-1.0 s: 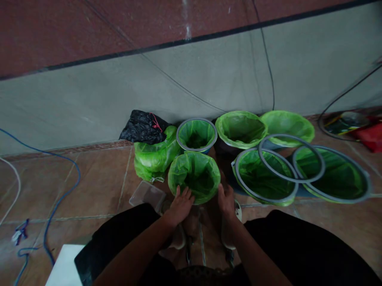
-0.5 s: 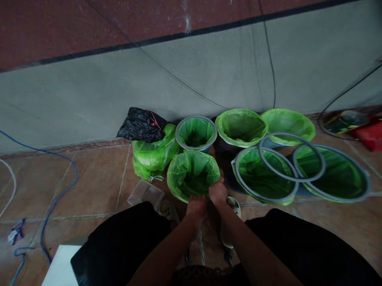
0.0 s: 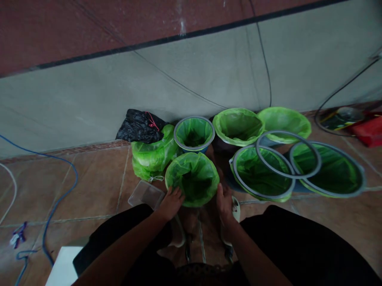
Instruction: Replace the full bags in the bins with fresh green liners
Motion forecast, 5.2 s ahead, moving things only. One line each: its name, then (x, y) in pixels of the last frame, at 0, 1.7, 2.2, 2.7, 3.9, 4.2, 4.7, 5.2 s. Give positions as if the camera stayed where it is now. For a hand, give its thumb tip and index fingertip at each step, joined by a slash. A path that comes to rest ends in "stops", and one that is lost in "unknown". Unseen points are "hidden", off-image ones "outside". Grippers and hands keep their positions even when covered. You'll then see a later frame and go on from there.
grey plastic bin ring: (288, 155) (288, 155) (288, 155) (288, 155) (288, 155) (288, 155) (288, 155) (301, 150)
left hand: (180, 202)/(185, 198) (212, 194)/(211, 188) (186, 204)/(189, 199) (210, 176)/(209, 178) unknown

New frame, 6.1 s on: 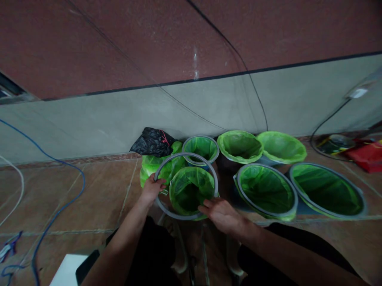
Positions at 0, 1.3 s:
grey plastic bin ring: (186, 186) (193, 191)
left hand: (164, 176)/(163, 176) (171, 187)/(171, 185)
right hand: (211, 214)/(201, 214) (216, 189)/(218, 188)

